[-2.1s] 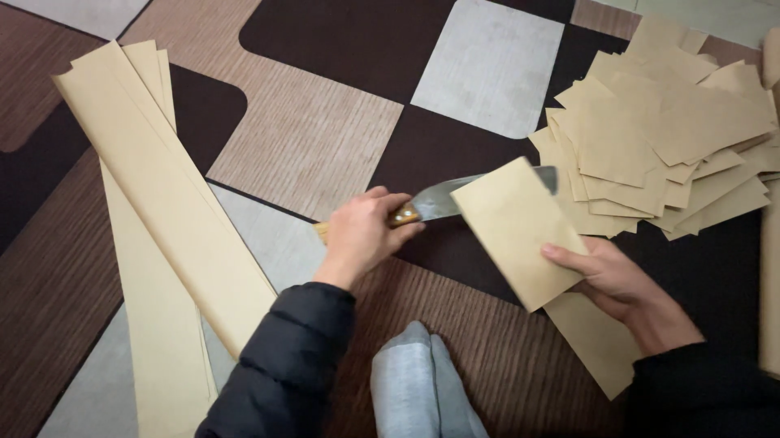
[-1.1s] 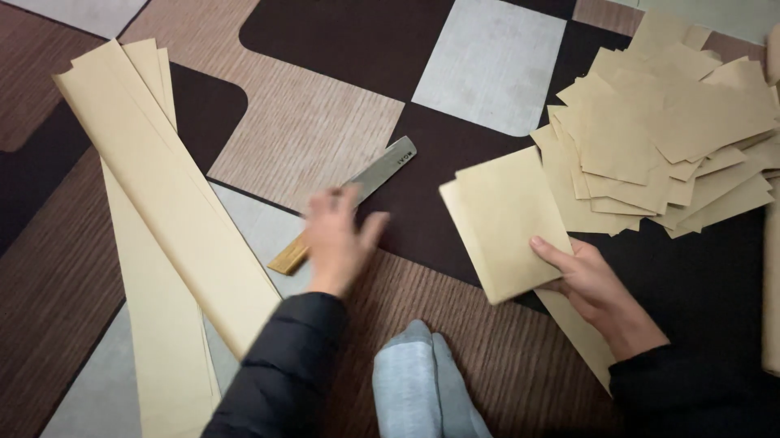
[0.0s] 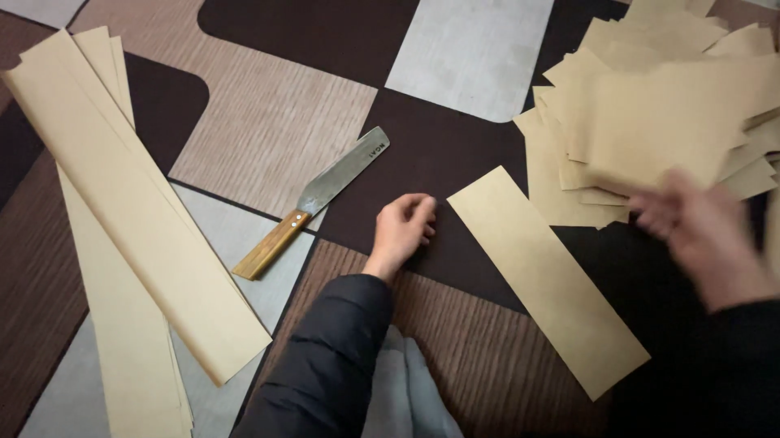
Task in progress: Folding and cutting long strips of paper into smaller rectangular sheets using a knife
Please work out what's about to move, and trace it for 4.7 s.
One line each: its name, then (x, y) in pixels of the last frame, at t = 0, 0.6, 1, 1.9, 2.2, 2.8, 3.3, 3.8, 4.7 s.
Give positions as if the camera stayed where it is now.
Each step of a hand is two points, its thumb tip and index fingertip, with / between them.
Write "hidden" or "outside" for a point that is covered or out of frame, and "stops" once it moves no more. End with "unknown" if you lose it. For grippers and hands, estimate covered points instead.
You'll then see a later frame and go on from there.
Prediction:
small folded tan paper: (664, 128) (649, 69) stops
medium tan paper strip: (548, 280) (542, 287) (520, 263) (427, 185) (427, 177) (460, 198) (447, 235) (450, 236) (458, 243)
left hand: (431, 199)/(435, 202) (435, 216)/(434, 208) (440, 212)/(438, 209) (345, 126)/(352, 128) (347, 133)/(355, 134) (439, 205)/(450, 163) (458, 272)/(467, 235) (486, 286)/(479, 237) (411, 238)/(419, 206)
right hand: (665, 175)/(668, 175) (530, 283)/(576, 244) (530, 237)/(533, 233) unknown

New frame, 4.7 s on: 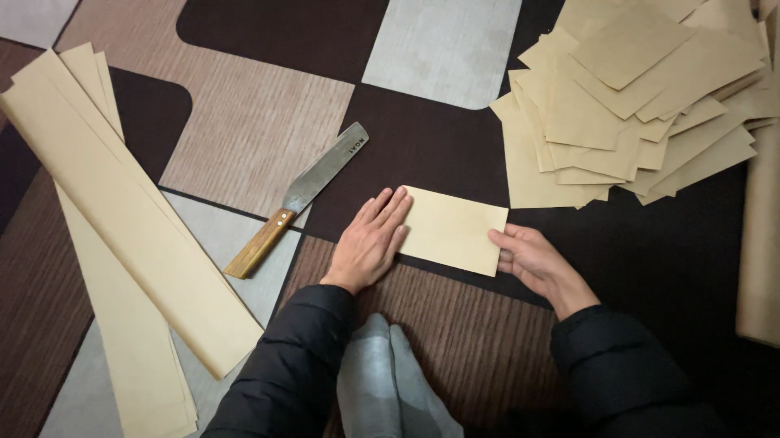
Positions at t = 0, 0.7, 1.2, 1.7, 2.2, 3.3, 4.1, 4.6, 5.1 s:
wooden-handled knife: (300, 198) (300, 198) (300, 198) (300, 198) (300, 198) (300, 198) (300, 198) (295, 199) (354, 202)
medium tan paper strip: (451, 231) (449, 230) (450, 228) (446, 230) (448, 231) (471, 231) (442, 252) (496, 220) (531, 208)
left hand: (405, 229)/(411, 197) (406, 229)/(413, 197) (405, 223)/(411, 199) (399, 202)/(406, 175) (401, 233)/(406, 192) (419, 219)/(403, 187) (417, 201)/(418, 209) (308, 217)/(284, 193) (347, 228)/(337, 223)
right hand: (487, 231)/(481, 229) (487, 231)/(480, 230) (484, 230)/(479, 231) (485, 230)/(481, 231) (485, 229)/(482, 229) (509, 243)/(509, 235) (456, 272)/(462, 279) (514, 240)/(508, 244) (555, 224)/(542, 210)

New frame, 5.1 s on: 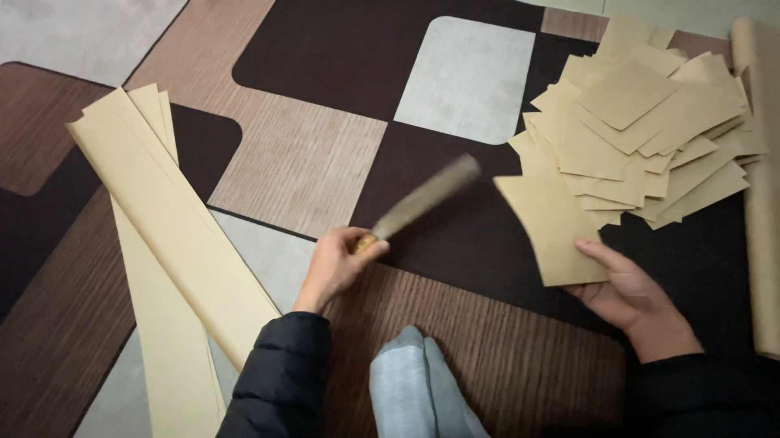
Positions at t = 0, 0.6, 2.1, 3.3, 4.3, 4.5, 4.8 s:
wooden-handled knife: (396, 219) (418, 227) (412, 230) (446, 227) (450, 219) (444, 221) (422, 231)
medium tan paper strip: (555, 230) (572, 224) (565, 226) (511, 242) (518, 242) (520, 242) (542, 243)
left hand: (386, 245)/(375, 242) (406, 250)/(396, 236) (402, 251)/(393, 240) (436, 253)/(422, 227) (439, 246)/(426, 219) (433, 248)/(420, 220) (410, 252)/(397, 230)
right hand: (578, 243)/(565, 232) (594, 242)/(581, 229) (586, 243)/(574, 229) (535, 258)/(531, 258) (536, 260)/(537, 267) (540, 261)/(543, 268) (567, 263)/(562, 263)

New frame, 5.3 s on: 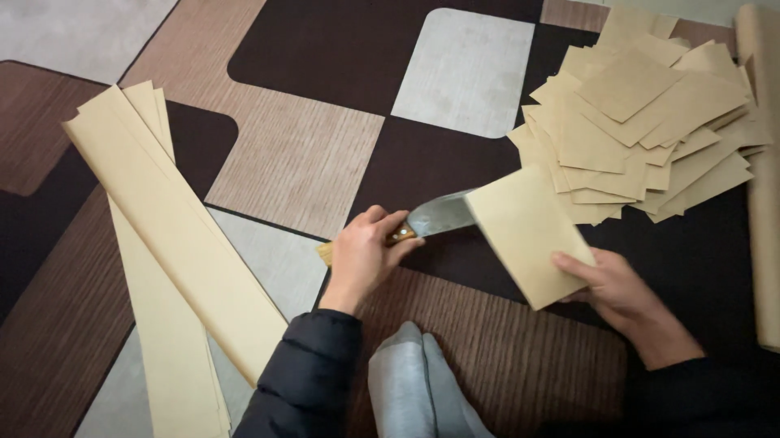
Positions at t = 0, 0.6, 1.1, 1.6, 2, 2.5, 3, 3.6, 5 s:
wooden-handled knife: (434, 219) (436, 218) (443, 209) (361, 199) stops
medium tan paper strip: (530, 236) (518, 241) (502, 244) (550, 250) (602, 173) (682, 142) stops
long tan paper strip: (178, 232) (178, 232) (178, 232) (178, 232) (178, 232) (178, 232) (178, 232) (177, 235) (377, 202)
left hand: (421, 241)/(406, 216) (422, 243)/(409, 214) (434, 234)/(420, 208) (363, 215)/(346, 212) (398, 224)/(389, 202) (428, 249)/(430, 222) (291, 249)/(275, 227) (270, 277)/(229, 261) (378, 206)/(392, 228)
right hand: (555, 258)/(548, 261) (543, 262)/(542, 267) (529, 262)/(522, 263) (558, 269)/(547, 263) (587, 214)/(583, 229) (627, 221)/(642, 220) (523, 220)/(521, 209) (447, 257)/(438, 249) (490, 191)/(481, 201)

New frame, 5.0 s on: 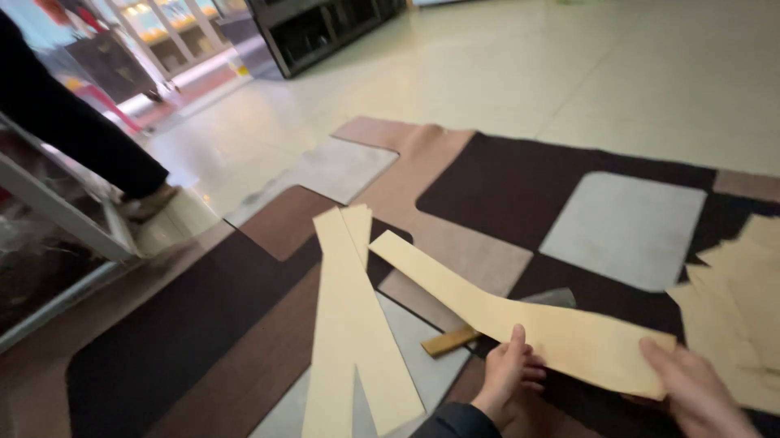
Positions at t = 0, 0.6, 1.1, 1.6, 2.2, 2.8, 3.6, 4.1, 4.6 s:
long tan paper strip: (518, 322) (625, 390) (620, 377) (602, 379) (625, 402) (627, 401) (625, 401) (700, 413) (706, 414)
left hand: (518, 327)/(528, 351) (581, 382)/(590, 418) (446, 290)/(446, 290) (570, 339)/(589, 310) outside/(667, 422) outside/(682, 429) outside/(678, 428) (587, 398)/(598, 373) (578, 386)/(580, 375)
right hand: (644, 344)/(633, 353) outside outside outside outside outside outside unknown

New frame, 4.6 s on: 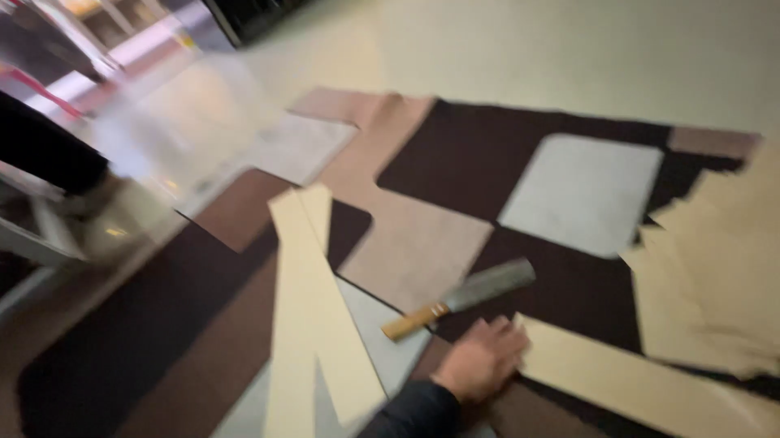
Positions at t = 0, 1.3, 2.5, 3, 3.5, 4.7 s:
wooden-handled knife: (459, 301) (459, 301) (459, 301) (459, 301) (459, 301) (505, 305)
long tan paper strip: (640, 383) (642, 395) (646, 388) (613, 418) (626, 433) outside
left hand: (522, 362)/(525, 349) (524, 341)/(530, 318) (542, 316)/(540, 323) (524, 294)/(529, 299) (533, 299)/(537, 312) (488, 326)/(479, 306)

